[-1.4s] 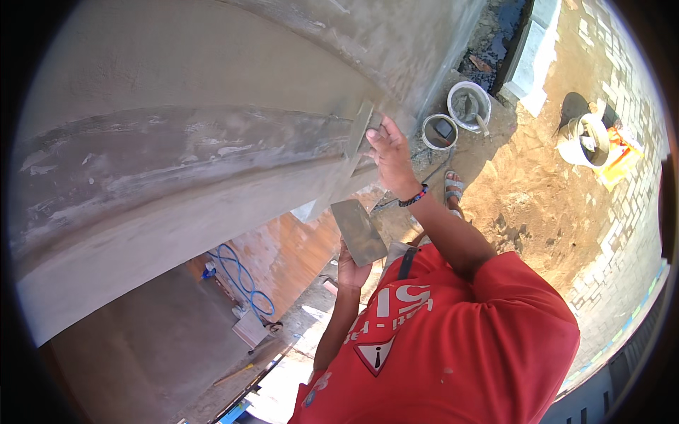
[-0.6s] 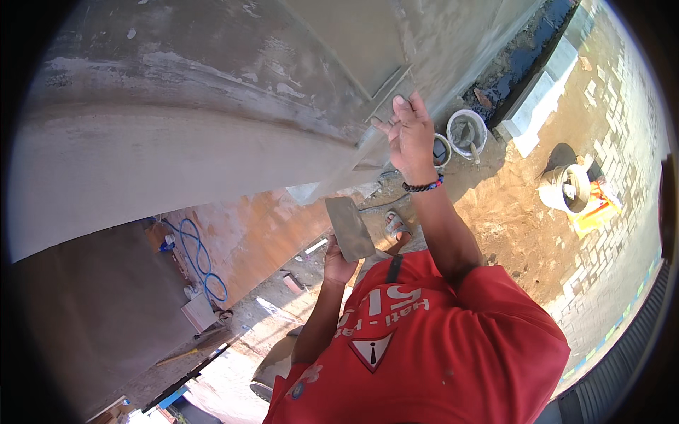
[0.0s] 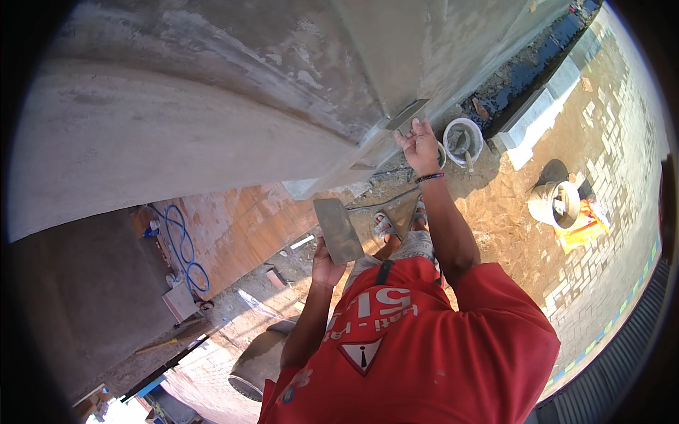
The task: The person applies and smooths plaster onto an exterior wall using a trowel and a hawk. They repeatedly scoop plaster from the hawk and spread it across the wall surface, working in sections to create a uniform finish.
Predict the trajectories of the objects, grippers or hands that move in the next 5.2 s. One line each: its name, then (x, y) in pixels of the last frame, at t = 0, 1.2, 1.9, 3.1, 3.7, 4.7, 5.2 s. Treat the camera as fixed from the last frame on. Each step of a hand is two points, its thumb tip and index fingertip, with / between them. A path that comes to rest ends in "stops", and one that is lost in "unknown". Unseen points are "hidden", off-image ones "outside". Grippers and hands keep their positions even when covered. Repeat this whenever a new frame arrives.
large rectangular plastering float (hawk): (338, 230) (319, 238) (333, 235) (332, 245) (363, 232) (382, 214) (397, 218)
small block-handled finishing trowel: (406, 114) (399, 102) (408, 111) (433, 125) (433, 168) (462, 217) (471, 201)
left hand: (328, 246)/(328, 229) (306, 248)/(317, 238) (323, 250)/(323, 232) (322, 256)/(325, 241) (341, 241)/(362, 227) (368, 223)/(385, 202) (387, 235)/(383, 198)
right hand: (415, 122)/(415, 118) (403, 107)/(405, 96) (418, 117)/(417, 112) (443, 135)/(439, 110) (444, 181)/(432, 158) (465, 225)/(464, 205) (476, 221)/(484, 198)

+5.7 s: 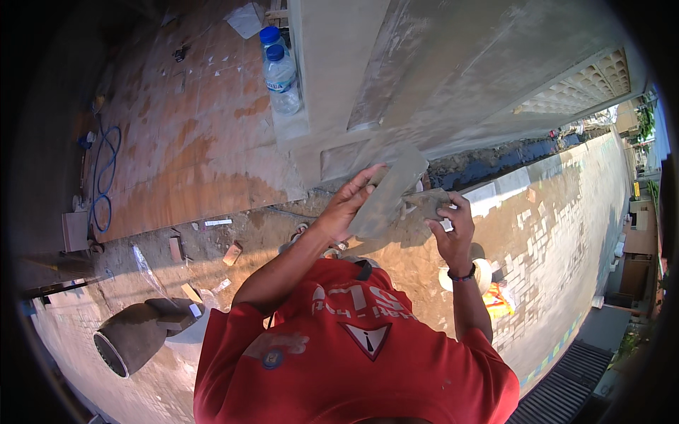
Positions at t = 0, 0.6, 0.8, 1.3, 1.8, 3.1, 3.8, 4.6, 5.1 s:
large rectangular plastering float (hawk): (387, 194) (363, 206) (350, 203) (298, 215) (288, 217) (287, 208) (282, 204) stops
small block-handled finishing trowel: (428, 205) (482, 197) (462, 188) (397, 150) (394, 147) (390, 149) (403, 137) (396, 140) (414, 168)
left hand: (376, 192)/(383, 166) (359, 202)/(379, 177) (341, 198)/(358, 180) (293, 204)/(307, 200) (279, 205)/(292, 203) (277, 196)/(291, 194) stops
right hand: (429, 221)/(440, 211) (472, 204)/(485, 209) (447, 196)/(476, 195) (394, 162)/(411, 147) (390, 159)/(404, 144) (387, 158)/(401, 139) (399, 144)/(413, 123) (392, 147)/(406, 128) (421, 166)/(414, 160)

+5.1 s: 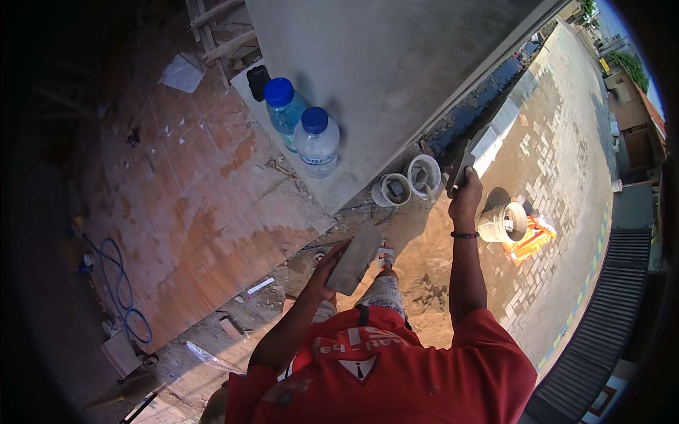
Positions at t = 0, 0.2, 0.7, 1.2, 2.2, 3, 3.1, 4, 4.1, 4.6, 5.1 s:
large rectangular plastering float (hawk): (355, 258) (354, 258) (364, 259) (375, 249) (384, 237) (374, 238) (377, 239) (402, 242) (401, 240) (404, 245) (401, 246)
small block-handled finishing trowel: (463, 172) (431, 166) (428, 147) (466, 140) (444, 126) (449, 157) (452, 154) (461, 126) (448, 142) (441, 122) (429, 137)
left hand: (339, 255)/(350, 241) (336, 255)/(347, 241) (348, 258)/(355, 240) (357, 250)/(365, 233) (372, 236)/(378, 226) (367, 233)/(378, 229) (370, 232)/(378, 226) (389, 240)/(397, 227) (388, 240)/(395, 226) (390, 245)/(397, 231) (386, 248)/(391, 232)
right hand: (468, 168)/(459, 164) (439, 168)/(433, 164) (438, 146)/(433, 146) (471, 145)/(465, 142) (447, 136)/(448, 124) (461, 169)/(457, 153) (465, 167)/(453, 152) (477, 126)/(449, 117) (465, 144)/(444, 136) (444, 131)/(432, 122) (439, 146)/(426, 141)

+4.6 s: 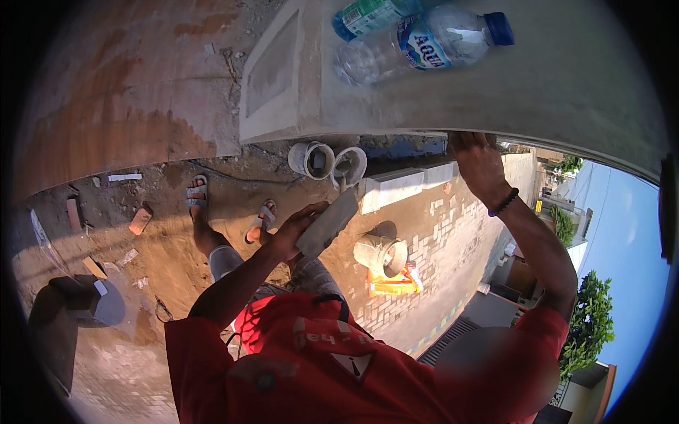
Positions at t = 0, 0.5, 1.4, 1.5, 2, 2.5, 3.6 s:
large rectangular plastering float (hawk): (328, 224) (325, 223) (333, 219) (332, 217) (317, 216) (338, 209) (335, 211)
small block-handled finishing trowel: (467, 142) (443, 143) (522, 156) (490, 160) (448, 140) (569, 168) (583, 215)
left hand: (314, 215)/(325, 204) (310, 216)/(321, 201) (318, 211)/(328, 196) (318, 210)/(328, 194) (302, 215)/(311, 195) (324, 201)/(336, 186) (319, 209)/(333, 191)
right hand: (462, 150)/(458, 134) (445, 157)/(437, 144) (529, 165)/(520, 144) (504, 170)/(493, 151) (441, 151)/(439, 137) (577, 177)/(570, 152) (586, 233)/(595, 205)

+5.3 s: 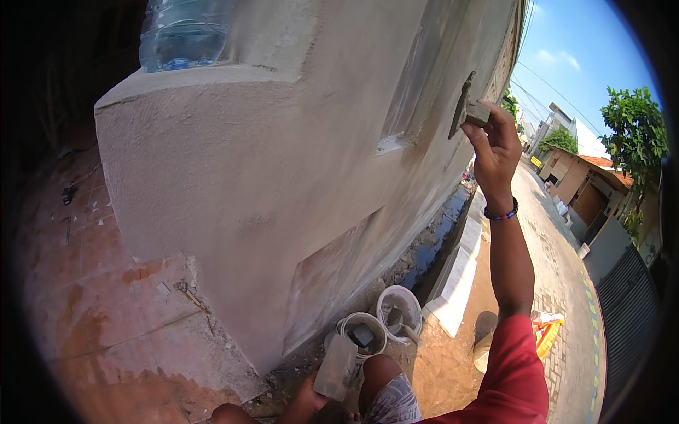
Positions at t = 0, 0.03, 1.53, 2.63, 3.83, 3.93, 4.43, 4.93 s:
large rectangular plastering float (hawk): (335, 367) (335, 369) (326, 376) (334, 381) stops
small block-handled finishing trowel: (467, 107) (466, 107) (452, 132) (454, 77) (455, 123) (441, 137) (464, 101) (491, 123)
left hand: (319, 369)/(329, 362) (318, 370)/(328, 363) (314, 380)/(315, 365) (320, 387)/(321, 368) stops
right hand: (467, 126)/(478, 103) (465, 125)/(476, 102) (453, 138)/(466, 122) (475, 91)/(468, 66) (456, 131)/(470, 111) (443, 144)/(456, 122) (468, 110)/(483, 89) (496, 128)/(505, 107)

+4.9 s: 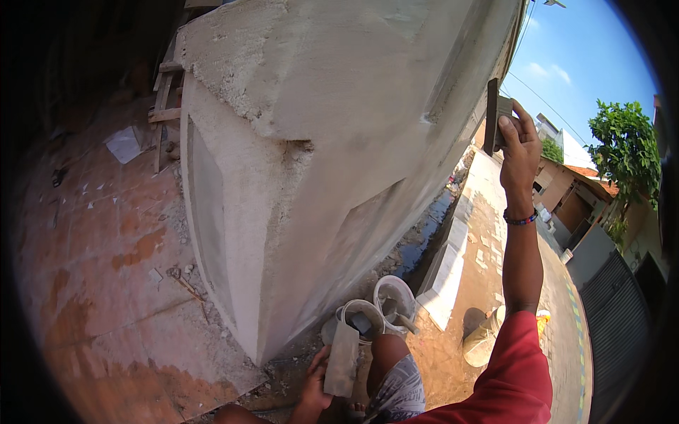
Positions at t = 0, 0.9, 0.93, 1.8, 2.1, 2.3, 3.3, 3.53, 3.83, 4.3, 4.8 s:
large rectangular plastering float (hawk): (342, 360) (351, 360) (352, 359) (356, 355) (357, 355) (358, 355) (359, 361) (358, 360) (362, 363) (361, 361) (368, 357)
small block-handled finishing trowel: (495, 117) (509, 112) (511, 103) (480, 89) (458, 99) (474, 73) (454, 127) (471, 143) (453, 135) (476, 114) (484, 73)
left hand: (329, 365)/(328, 346) (338, 363)/(337, 348) (339, 363)/(338, 347) (343, 361)/(344, 343) (345, 358)/(344, 341) (345, 357)/(344, 341) (346, 364)/(343, 348) (346, 362)/(344, 347) (348, 364)/(347, 350) (348, 361)/(346, 347) (355, 358)/(355, 343)
right hand: (501, 120)/(507, 104) (516, 116)/(522, 95) (520, 105)/(524, 83) (495, 111)/(491, 87) (477, 120)/(468, 97) (489, 92)/(482, 69) (459, 137)/(469, 121) (472, 146)/(482, 133) (456, 141)/(469, 128) (493, 133)/(494, 111) (496, 88)/(494, 64)

